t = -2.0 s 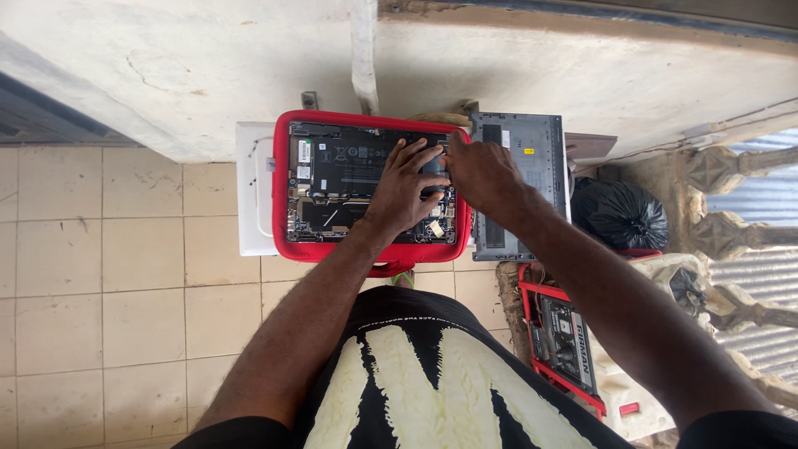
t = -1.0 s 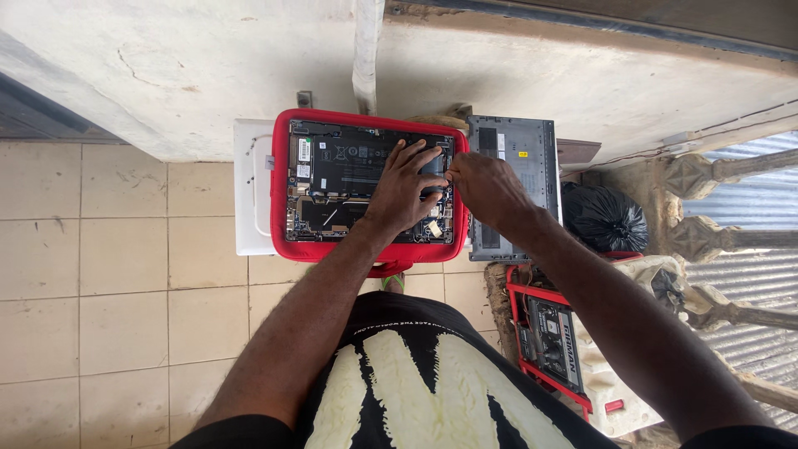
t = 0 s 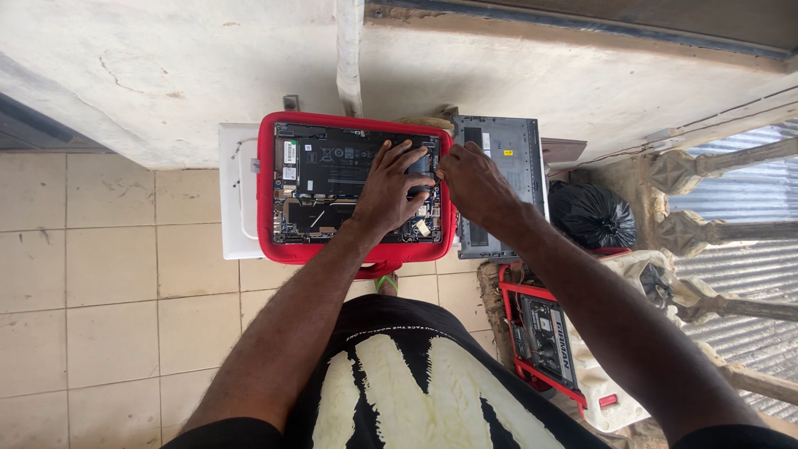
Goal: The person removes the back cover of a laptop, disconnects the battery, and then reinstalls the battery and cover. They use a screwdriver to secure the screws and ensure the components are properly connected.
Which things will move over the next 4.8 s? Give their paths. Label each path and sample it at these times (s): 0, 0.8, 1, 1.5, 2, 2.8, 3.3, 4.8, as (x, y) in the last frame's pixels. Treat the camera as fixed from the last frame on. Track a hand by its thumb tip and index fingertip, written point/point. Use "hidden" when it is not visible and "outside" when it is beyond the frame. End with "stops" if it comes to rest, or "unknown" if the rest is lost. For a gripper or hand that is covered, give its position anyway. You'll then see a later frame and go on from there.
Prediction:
small precision screwdriver: (440, 172) (436, 170) (440, 172) (437, 167) (433, 168) (443, 164) (435, 167) (515, 204)
right hand: (442, 175)/(442, 175) (442, 177)/(444, 168) (438, 171)/(446, 167) (437, 166)/(442, 163) (434, 172)/(439, 161) (435, 173)/(443, 159) (429, 182)/(436, 156) (522, 212)/(516, 212)

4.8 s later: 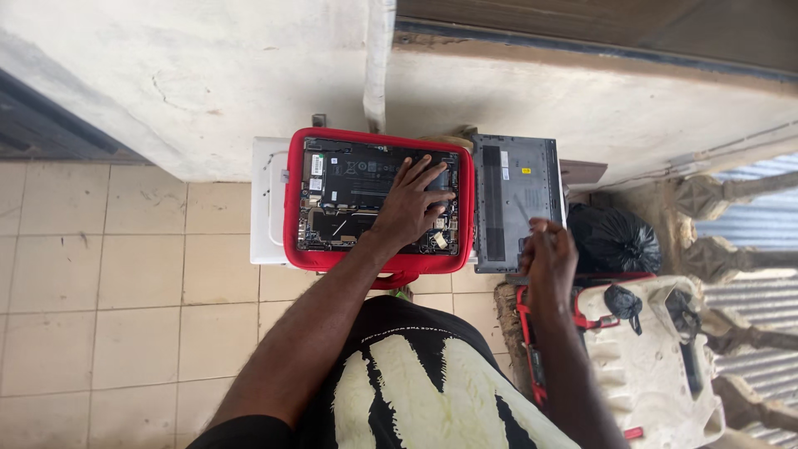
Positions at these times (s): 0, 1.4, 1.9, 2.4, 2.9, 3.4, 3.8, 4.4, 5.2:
small precision screwdriver: (527, 217) (316, 217) (276, 200) (279, 201) (319, 211) (372, 221) (376, 207) (418, 196) (434, 207)
left hand: (445, 210)/(453, 199) (276, 238)/(272, 225) (264, 249)/(263, 238) (266, 248)/(266, 238) (286, 220)/(273, 201) (342, 224)/(342, 213) (351, 223)/(363, 223) (326, 215)/(329, 210) (349, 207)/(348, 198)
right hand: (535, 225)/(529, 226) (330, 225)/(330, 216) (284, 204)/(292, 198) (285, 204)/(293, 199) (340, 215)/(335, 216) (393, 229)/(384, 231) (399, 223)/(388, 216) (430, 214)/(424, 200) (447, 225)/(440, 216)

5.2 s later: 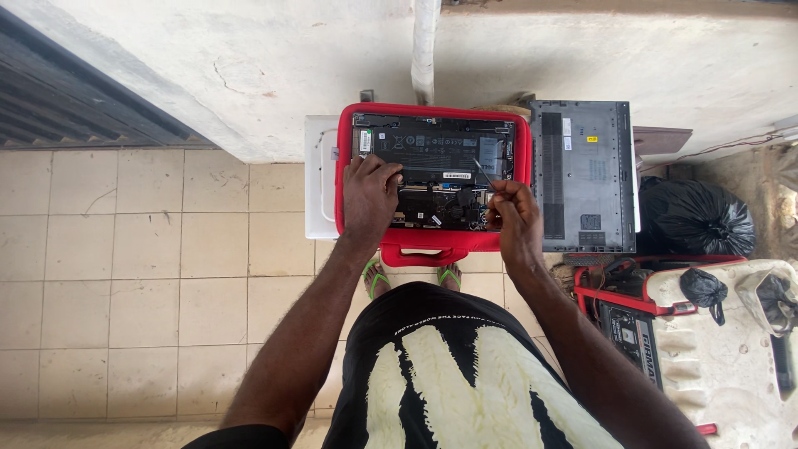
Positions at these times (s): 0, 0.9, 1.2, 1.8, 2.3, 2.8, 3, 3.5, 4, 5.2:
small precision screwdriver: (487, 178) (558, 177) (476, 214) (490, 220) (508, 211) (536, 199) (508, 206) (477, 208) (457, 202) (440, 203)
left hand: (398, 177)/(398, 168) (413, 173)/(413, 176) (463, 220)/(460, 217) (466, 230)/(467, 225) (473, 220)/(471, 203) (500, 220)/(500, 193) (489, 223)/(499, 211) (464, 228)/(461, 223) (429, 185)/(429, 176) (427, 181)/(429, 157)
right hand: (500, 198)/(494, 188) (528, 192)/(520, 199) (468, 224)/(464, 225) (475, 227)/(472, 231) (487, 219)/(486, 223) (525, 208)/(519, 211) (499, 220)/(494, 224) (475, 226)/(471, 230) (454, 218)/(458, 221) (436, 222)/(439, 223)

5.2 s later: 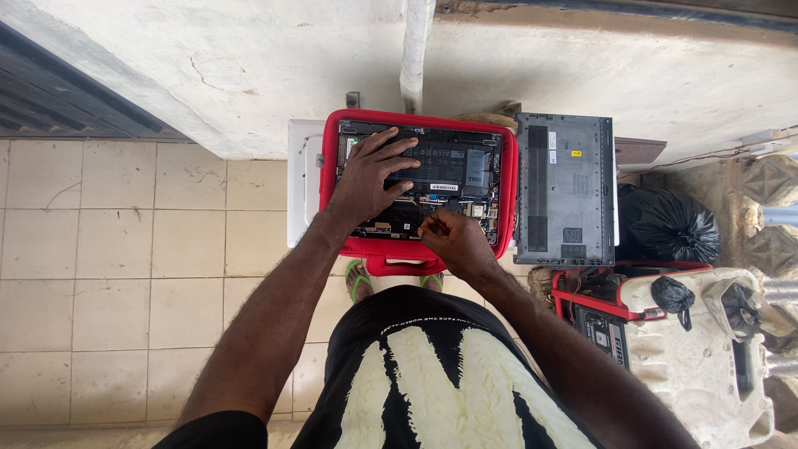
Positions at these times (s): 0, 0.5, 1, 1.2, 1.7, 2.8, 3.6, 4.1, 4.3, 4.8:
small precision screwdriver: (426, 215) (432, 214) (445, 208) (470, 203) (489, 169) (421, 176) (416, 182) (423, 188) (440, 175) (411, 184)
left hand: (414, 192)/(416, 169) (414, 191)/(416, 168) (413, 192)/(416, 169) (412, 192)/(416, 170) (413, 193)/(413, 147) (410, 191)/(408, 157) stops
right hand: (422, 234)/(425, 235) (425, 231)/(430, 232) (441, 224)/(445, 225) (463, 206)/(469, 210) (479, 178)/(484, 184) (425, 193)/(430, 196) (415, 201)/(422, 201) (423, 194)/(424, 194) (438, 187)/(433, 188) (413, 200)/(421, 198)

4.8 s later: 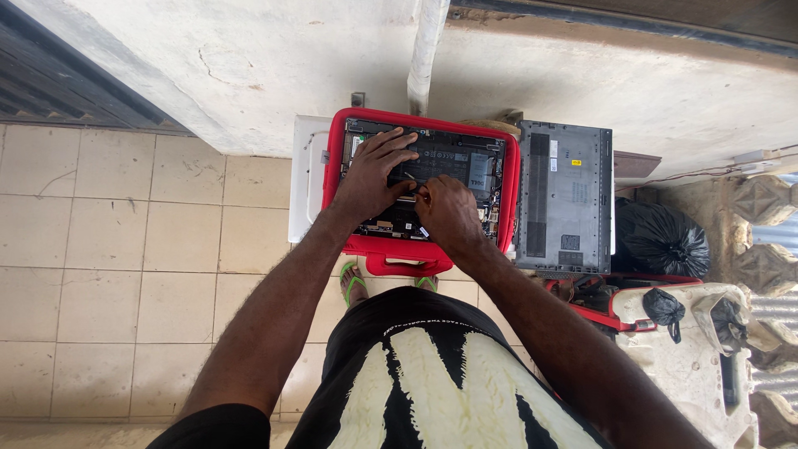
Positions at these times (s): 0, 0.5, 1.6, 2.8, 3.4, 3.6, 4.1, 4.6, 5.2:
small precision screwdriver: (418, 185) (409, 183) (417, 187) (425, 192) (430, 195) (428, 193) (424, 189) (422, 190) (420, 184)
right hand: (419, 200)/(426, 199) (413, 201)/(422, 194) (420, 201)/(426, 201) (429, 200)/(430, 196) (435, 204)/(431, 196) (438, 204)/(428, 197) (445, 203)/(425, 191) (425, 194)/(429, 191) (419, 194)/(427, 189)

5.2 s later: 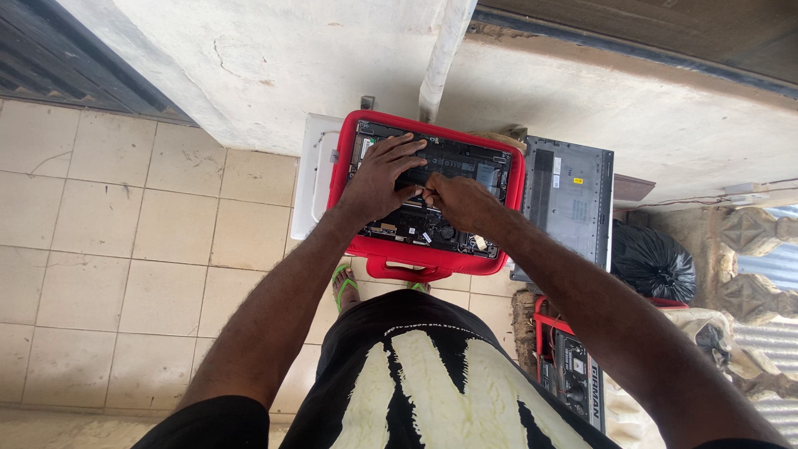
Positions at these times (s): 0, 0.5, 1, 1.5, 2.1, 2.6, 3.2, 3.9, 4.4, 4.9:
small precision screwdriver: (425, 190) (425, 183) (424, 176) (427, 178) (427, 189) (430, 195) (430, 181) (428, 178) (423, 180) (432, 214)
right hand: (424, 199)/(432, 195) (426, 200)/(430, 198) (423, 205)/(429, 197) (426, 201)/(427, 197) (428, 202)/(429, 199) (428, 207)/(424, 200) (428, 204)/(429, 203) (427, 203)/(428, 202) (425, 202)/(426, 196) (437, 220)/(438, 223)

